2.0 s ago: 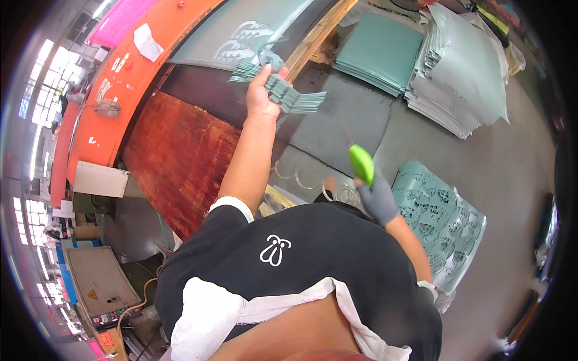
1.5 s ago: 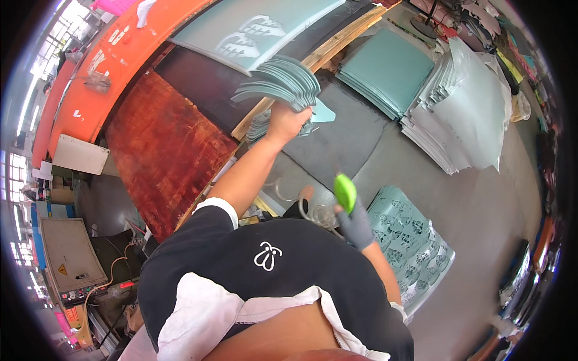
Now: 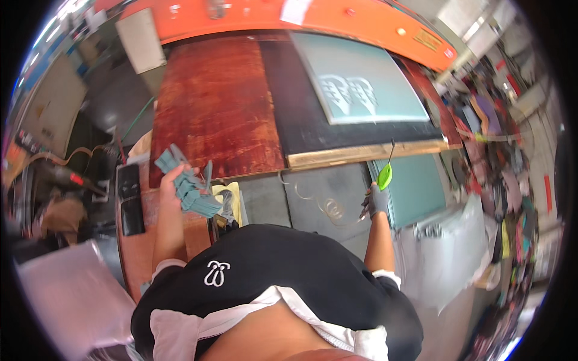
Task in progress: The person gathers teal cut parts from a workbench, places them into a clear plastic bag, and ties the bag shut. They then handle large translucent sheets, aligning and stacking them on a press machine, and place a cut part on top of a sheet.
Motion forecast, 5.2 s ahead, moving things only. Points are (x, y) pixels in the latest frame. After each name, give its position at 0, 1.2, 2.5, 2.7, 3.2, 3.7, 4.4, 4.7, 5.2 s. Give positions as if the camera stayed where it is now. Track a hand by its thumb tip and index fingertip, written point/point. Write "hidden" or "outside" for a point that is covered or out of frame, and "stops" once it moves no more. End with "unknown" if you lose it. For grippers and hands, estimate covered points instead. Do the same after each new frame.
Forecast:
stack of teal cut parts: (188, 185) (208, 170) (172, 262) (173, 263) (151, 240) (152, 178) (204, 162) (208, 162) (222, 180)
green air blow gun: (385, 176) (406, 154) (162, 168) (155, 198) (165, 201) stops
left hand: (179, 167)/(185, 167) (201, 151)/(203, 150) (165, 265)/(163, 254) (165, 262)/(163, 253) (142, 226)/(143, 221) (136, 163)/(146, 158) (180, 130)/(175, 127) (197, 160)/(186, 158) (210, 179)/(200, 173)
right hand: (371, 184)/(372, 189) (396, 158)/(393, 164) (170, 184)/(171, 176) (163, 209)/(165, 197) (182, 226)/(166, 209) (187, 171)/(183, 153) (230, 152)/(228, 157) (230, 153)/(230, 158) (246, 165)/(242, 162)

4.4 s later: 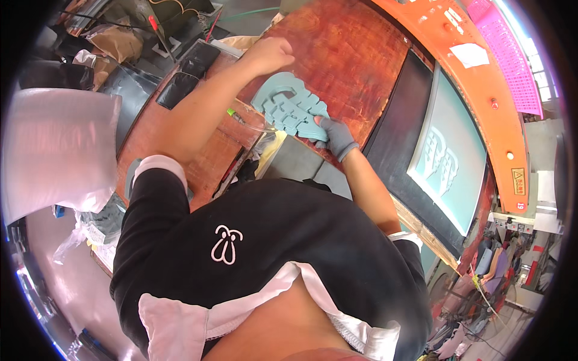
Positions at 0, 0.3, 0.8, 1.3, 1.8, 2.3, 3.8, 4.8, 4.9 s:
stack of teal cut parts: (289, 106) (291, 108) (293, 134) (140, 177) (155, 181) (152, 188) (140, 205) stops
clear plastic bag: hidden hidden hidden hidden hidden hidden (92, 138) (109, 133) (126, 148)
bundle of translucent plastic bags: (59, 149) (59, 149) (59, 149) (59, 149) (59, 149) (59, 149) (19, 136) (34, 125) (32, 123)
left hand: (292, 60)/(288, 53) (281, 96)/(272, 84) (280, 125)/(274, 109) (108, 171)/(112, 155) (135, 169)/(134, 162) (178, 174)/(161, 162) (95, 158)/(91, 135) (95, 132)/(92, 119) (92, 131)/(93, 115)
right hand: (317, 119)/(311, 119) (317, 120)/(311, 122) (320, 142)/(317, 134) (169, 169)/(166, 176) (168, 193)/(179, 193) (250, 180)/(253, 182) (137, 188)/(149, 184) (153, 183)/(169, 180) (182, 194)/(198, 196)

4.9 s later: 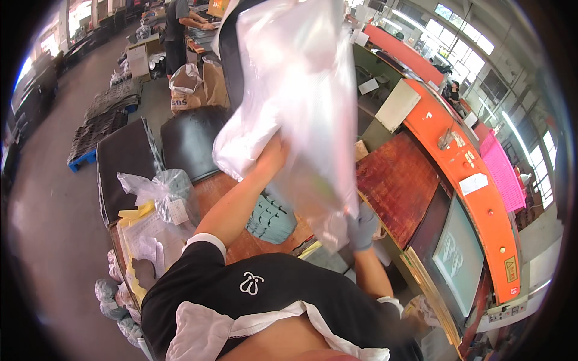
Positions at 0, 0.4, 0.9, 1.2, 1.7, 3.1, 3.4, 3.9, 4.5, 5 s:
clear plastic bag: (318, 167) (324, 202) (358, 242) (351, 280) (352, 271) (352, 231) (366, 234) (345, 241) (320, 250) (332, 237)
left hand: (291, 137)/(287, 128) (297, 153)/(328, 162) (352, 213)/(357, 207) (328, 242)/(330, 248) (326, 249)/(327, 253) (311, 192)/(309, 197) (316, 208)/(318, 187) (334, 227)/(332, 218) (297, 219)/(302, 215) (286, 206)/(287, 195)
right hand: (348, 211)/(356, 217) (366, 264)/(369, 264) (374, 284)/(372, 286) (379, 301)/(378, 303) (375, 296)/(381, 298) (411, 255)/(406, 250) (434, 253)/(429, 250) (368, 264)/(374, 258) (348, 288)/(354, 280) (371, 273)/(376, 262)

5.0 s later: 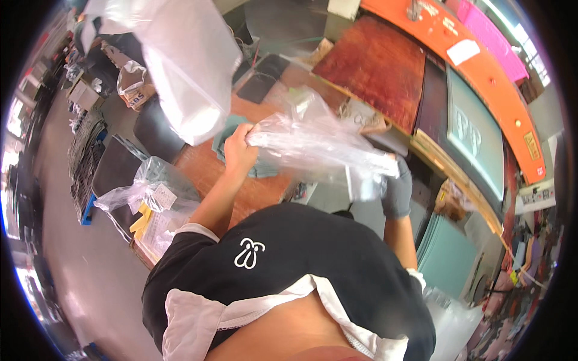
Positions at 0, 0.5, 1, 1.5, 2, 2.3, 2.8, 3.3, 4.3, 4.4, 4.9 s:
clear plastic bag: (318, 147) (305, 138) (258, 148) (246, 155) (265, 159) (260, 154) (265, 143) (261, 157) (259, 159) (255, 158) (242, 164)
left hand: (255, 135)/(252, 123) (243, 147)/(234, 139) (205, 146)/(206, 137) (190, 141)/(195, 133) (203, 156)/(189, 141) (203, 136)/(207, 129) (225, 114)/(225, 113) (227, 120)/(227, 120) (213, 156)/(218, 154) (209, 155)/(213, 151) (215, 164)/(220, 166)
right hand: (380, 173)/(382, 159) (374, 144)/(372, 135) (328, 153)/(331, 139) (316, 171)/(319, 156) (335, 159)/(329, 143) (323, 155)/(314, 155) (316, 136)/(307, 144) (302, 161)/(294, 162) (307, 153)/(310, 149) (295, 150)/(297, 138) (255, 166)/(247, 143)

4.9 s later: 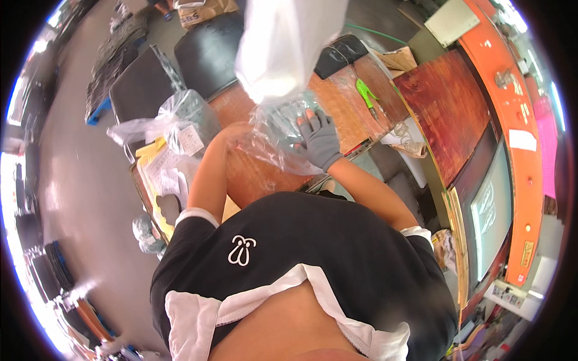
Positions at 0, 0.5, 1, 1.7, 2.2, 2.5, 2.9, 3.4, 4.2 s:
clear plastic bag: (284, 135) (283, 130) (287, 132) (292, 133) (295, 132) (298, 136) (295, 135) (290, 135) (297, 133)
left hand: (255, 121)/(258, 125) (253, 130)/(246, 122) (267, 109)/(263, 106) (251, 116)/(247, 118) (279, 88)/(272, 71) (273, 93)/(266, 79) (268, 87)/(260, 72) (261, 86)/(252, 74) (263, 86)/(257, 77)
right hand: (298, 145)/(301, 120) (294, 151)/(299, 121) (300, 147)/(308, 119) (327, 161)/(331, 160) (337, 158)/(338, 159) (348, 158)/(356, 150) (334, 157)/(338, 157) (326, 153)/(334, 149) (344, 142)/(346, 144)

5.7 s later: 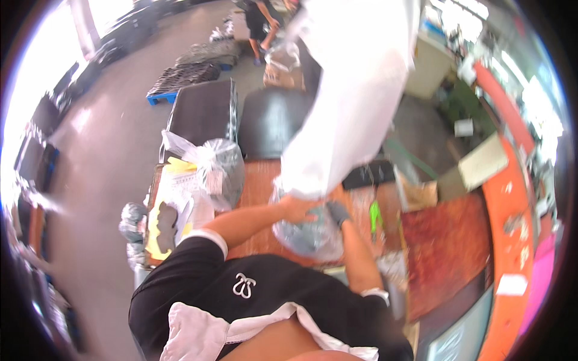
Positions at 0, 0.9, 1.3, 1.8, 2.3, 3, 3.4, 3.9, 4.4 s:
clear plastic bag: (307, 226) (307, 223) (304, 226) (305, 226) (302, 221) (301, 222) (301, 225) (295, 230) (292, 225)
left hand: (314, 220)/(322, 201) (321, 225)/(321, 211) (318, 219)/(321, 201) (315, 217)/(322, 196) (298, 167)/(298, 162) (319, 210)/(323, 196) (317, 210)/(323, 193) (320, 214)/(326, 197) (300, 164)/(301, 163)
right hand: (327, 201)/(329, 204) (332, 204)/(335, 205) (335, 218)/(335, 217) (340, 228)/(342, 233) (296, 235)/(309, 216) (297, 236)/(309, 217) (321, 259)/(327, 258) (316, 234)/(335, 219) (300, 214)/(310, 198)

